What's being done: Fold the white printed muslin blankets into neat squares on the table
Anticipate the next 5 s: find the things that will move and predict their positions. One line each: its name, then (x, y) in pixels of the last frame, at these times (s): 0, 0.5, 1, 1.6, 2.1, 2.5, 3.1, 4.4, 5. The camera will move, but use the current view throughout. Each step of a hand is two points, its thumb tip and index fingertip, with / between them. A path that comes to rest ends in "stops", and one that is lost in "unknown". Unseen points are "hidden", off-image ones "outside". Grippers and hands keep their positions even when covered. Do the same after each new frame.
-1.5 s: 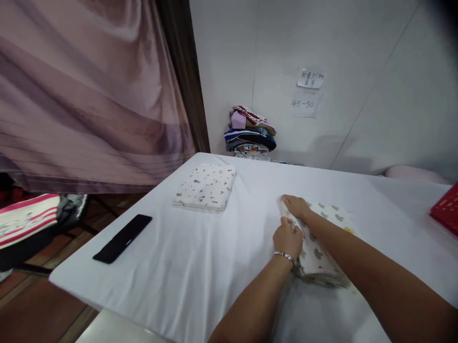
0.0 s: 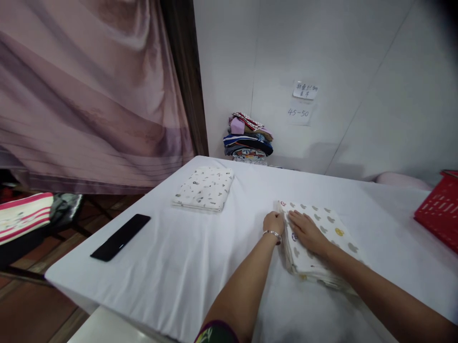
white muslin blanket with gray mouse-head print: (319, 236) (320, 236) (321, 237) (319, 238) (313, 235) (297, 229) (295, 225) (297, 227) (303, 228)
left hand: (279, 215)/(283, 218) (283, 209)/(283, 214) (282, 209)/(282, 212) (291, 221)/(278, 213) (289, 211)/(276, 202) (277, 206)/(273, 198) (328, 282)/(326, 254) (325, 284)/(327, 267) (272, 254)/(280, 240)
right hand: (292, 224)/(286, 216) (289, 231)/(281, 219) (294, 278)/(280, 262) (357, 251)/(359, 242) (349, 252)/(351, 239) (337, 259)/(339, 244) (334, 224)/(333, 213) (334, 223)/(327, 217) (319, 288)/(309, 269)

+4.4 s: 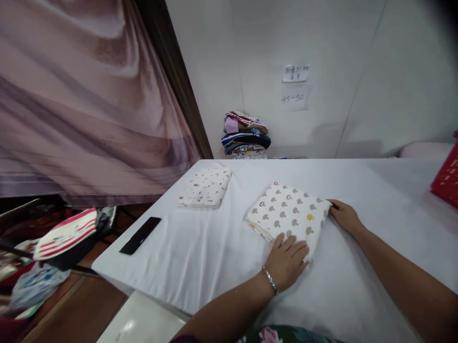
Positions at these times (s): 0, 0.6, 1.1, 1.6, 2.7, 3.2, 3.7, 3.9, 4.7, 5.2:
white muslin blanket with gray mouse-head print: (288, 215) (288, 216) (289, 217) (290, 218) (303, 230) (304, 228) (304, 229) (305, 227) (293, 219) (293, 220)
left hand: (308, 265)/(311, 249) (261, 241)/(268, 228) (251, 221)/(247, 216) (251, 212)/(250, 211) (278, 232)/(268, 223) (280, 221)/(265, 216) (278, 214)/(278, 226) (281, 216)/(279, 220) (268, 224)/(257, 213) (263, 227)/(258, 225)
right hand: (329, 207)/(322, 202) (305, 269)/(293, 252) (302, 267)/(292, 251) (315, 256)/(312, 239) (334, 249)/(327, 230) (315, 252)/(308, 238) (315, 253)/(309, 239) (314, 253)/(308, 239) (310, 264)/(301, 246) (303, 264)/(292, 245)

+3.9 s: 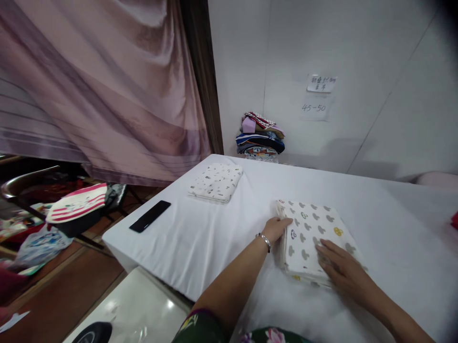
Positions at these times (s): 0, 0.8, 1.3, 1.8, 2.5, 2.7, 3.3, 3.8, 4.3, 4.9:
white muslin blanket with gray mouse-head print: (315, 235) (303, 226) (303, 226) (301, 226) (305, 229) (302, 228) (312, 232) (321, 235) (315, 236) (355, 256)
left hand: (292, 221)/(288, 224) (277, 226)/(265, 214) (271, 228)/(267, 226) (269, 224)/(271, 223) (281, 228)/(280, 218) (281, 228)/(280, 217) (283, 213)/(275, 213) (290, 216)/(290, 222) (321, 232)/(309, 238) (362, 248)/(351, 253)
right hand: (322, 263)/(315, 248) (316, 273)/(307, 254) (308, 272)/(299, 252) (322, 268)/(318, 249) (337, 237)/(341, 229) (331, 228)/(339, 225) (335, 225)/(334, 219) (339, 223)/(344, 214) (331, 235)/(323, 209) (355, 281)/(352, 221)

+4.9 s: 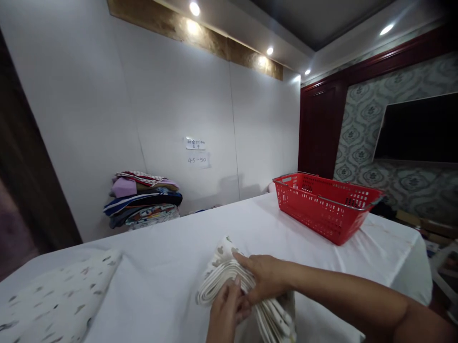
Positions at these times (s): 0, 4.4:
white muslin blanket with small plant and animal print: (54, 300) (210, 309)
left hand: (238, 276)/(242, 283) outside
right hand: (248, 310)/(234, 252) (258, 293)/(255, 288)

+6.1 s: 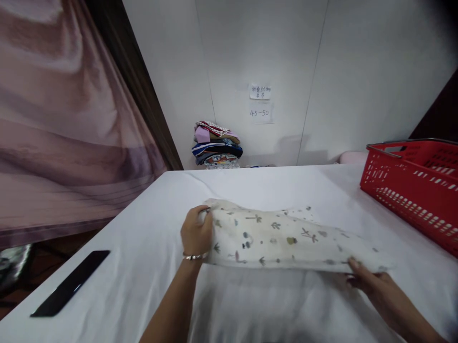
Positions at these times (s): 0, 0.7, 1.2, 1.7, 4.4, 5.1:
white muslin blanket with small plant and animal print: (286, 239) (263, 262) (260, 264) (261, 262) (287, 167) (261, 201)
left hand: (208, 214)/(208, 207) (200, 236)/(194, 233) (202, 229)/(202, 230) (270, 257)/(269, 257) (186, 167)/(187, 158) (226, 225)/(234, 219)
right hand: (349, 262)/(343, 271) (321, 225)/(318, 227) (304, 219)/(303, 218) (290, 303)/(284, 298) (397, 112)/(348, 129) (281, 218)/(280, 219)

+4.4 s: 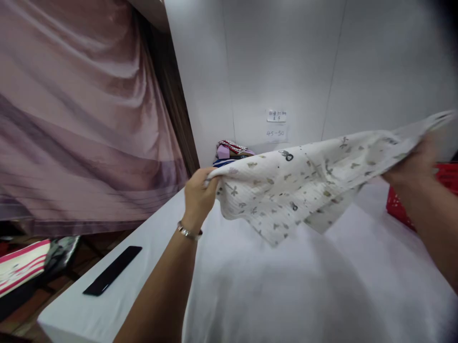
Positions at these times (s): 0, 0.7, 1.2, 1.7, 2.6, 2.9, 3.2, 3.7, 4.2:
white muslin blanket with small plant and animal print: (301, 183) (276, 216) (288, 235) (297, 266) (312, 268) (304, 244) (299, 147) (281, 204) (283, 225)
left hand: (217, 178)/(219, 172) (243, 235)/(250, 230) (274, 266)/(276, 263) outside/(314, 325) (247, 315)/(261, 302) (245, 250)/(251, 249) (237, 110)/(236, 110) (237, 223)/(244, 223) (252, 262)/(254, 254)
right hand: (408, 138)/(361, 152) (296, 235)/(295, 236) (306, 250)/(296, 245) (338, 296)/(315, 293) unknown

